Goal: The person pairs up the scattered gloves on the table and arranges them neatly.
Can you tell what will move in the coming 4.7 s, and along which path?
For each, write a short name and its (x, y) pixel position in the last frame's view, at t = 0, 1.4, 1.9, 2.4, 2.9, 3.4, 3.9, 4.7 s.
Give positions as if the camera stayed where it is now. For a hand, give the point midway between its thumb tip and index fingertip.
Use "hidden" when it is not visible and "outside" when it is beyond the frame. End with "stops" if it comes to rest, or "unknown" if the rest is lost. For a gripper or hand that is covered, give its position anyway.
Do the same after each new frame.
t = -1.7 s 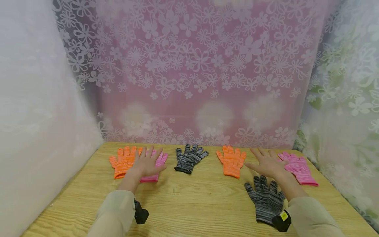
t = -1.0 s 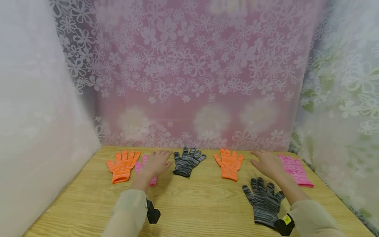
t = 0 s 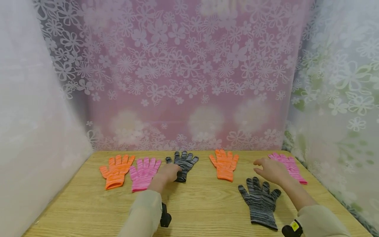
black and grey striped knit glove: (184, 167) (182, 169) (176, 159) (172, 153) (168, 152) (163, 153) (157, 157) (155, 184)
black and grey striped knit glove: (261, 203) (261, 203) (261, 203) (261, 203) (258, 204) (257, 204) (249, 197) (231, 188)
left hand: (183, 172) (180, 172) (176, 158) (171, 151) (167, 150) (162, 151) (155, 154) (151, 178)
right hand: (257, 168) (261, 182) (263, 189) (264, 203) (265, 203) (263, 202) (255, 194) (237, 183)

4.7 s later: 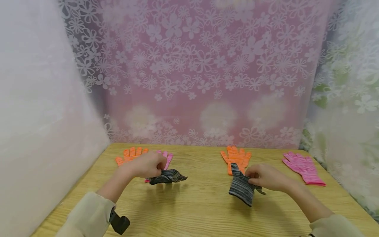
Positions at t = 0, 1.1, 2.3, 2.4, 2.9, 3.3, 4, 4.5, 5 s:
black and grey striped knit glove: (167, 176) (173, 204) (172, 206) (171, 206) (172, 206) (171, 206) (167, 213) (166, 219) (166, 219)
black and grey striped knit glove: (242, 186) (236, 186) (228, 189) (226, 189) (211, 189) (197, 191) (177, 194) (169, 203) (168, 205)
left hand: (163, 171) (166, 207) (169, 199) (169, 199) (169, 199) (169, 195) (165, 200) (162, 201) (160, 201)
right hand: (249, 180) (242, 181) (235, 182) (234, 183) (218, 183) (205, 185) (186, 187) (177, 196) (177, 201)

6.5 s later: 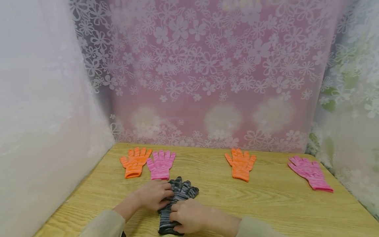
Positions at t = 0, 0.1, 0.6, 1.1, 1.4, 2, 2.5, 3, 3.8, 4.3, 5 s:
black and grey striped knit glove: (177, 201) (177, 201) (175, 202) (176, 202) (175, 202) (175, 203) (174, 205) (175, 209) (174, 207) stops
left hand: (176, 199) (176, 198) (177, 198) (177, 198) (177, 196) (176, 197) (180, 200) (185, 200) (181, 193) (181, 194) (183, 180)
right hand: (178, 226) (178, 226) (175, 220) (176, 227) (173, 223) (173, 226) (179, 224) (200, 196) (191, 185) (189, 181) (186, 220)

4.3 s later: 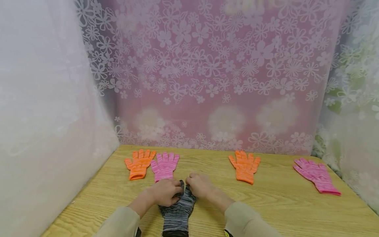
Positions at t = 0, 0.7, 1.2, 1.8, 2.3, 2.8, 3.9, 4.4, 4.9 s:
left hand: (184, 196) (187, 182) (185, 178) (181, 179) (180, 183) (176, 182) (177, 192) (171, 190) (168, 192)
right hand: (193, 183) (190, 222) (190, 223) (191, 222) (191, 222) (191, 223) (188, 233) stops

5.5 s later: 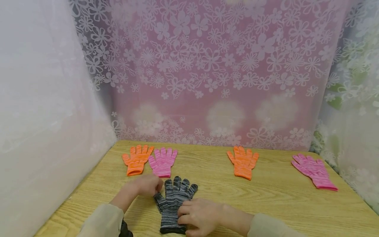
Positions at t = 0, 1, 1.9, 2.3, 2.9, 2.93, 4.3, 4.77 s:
left hand: (162, 191) (166, 199) (183, 178) (182, 179) (185, 178) (185, 178) (184, 185) (190, 184)

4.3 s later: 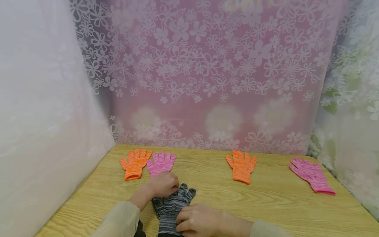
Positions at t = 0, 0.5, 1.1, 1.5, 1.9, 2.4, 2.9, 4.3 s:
left hand: (182, 189) (189, 188) (191, 188) (191, 189) (196, 189) (200, 191) (199, 188) (195, 191)

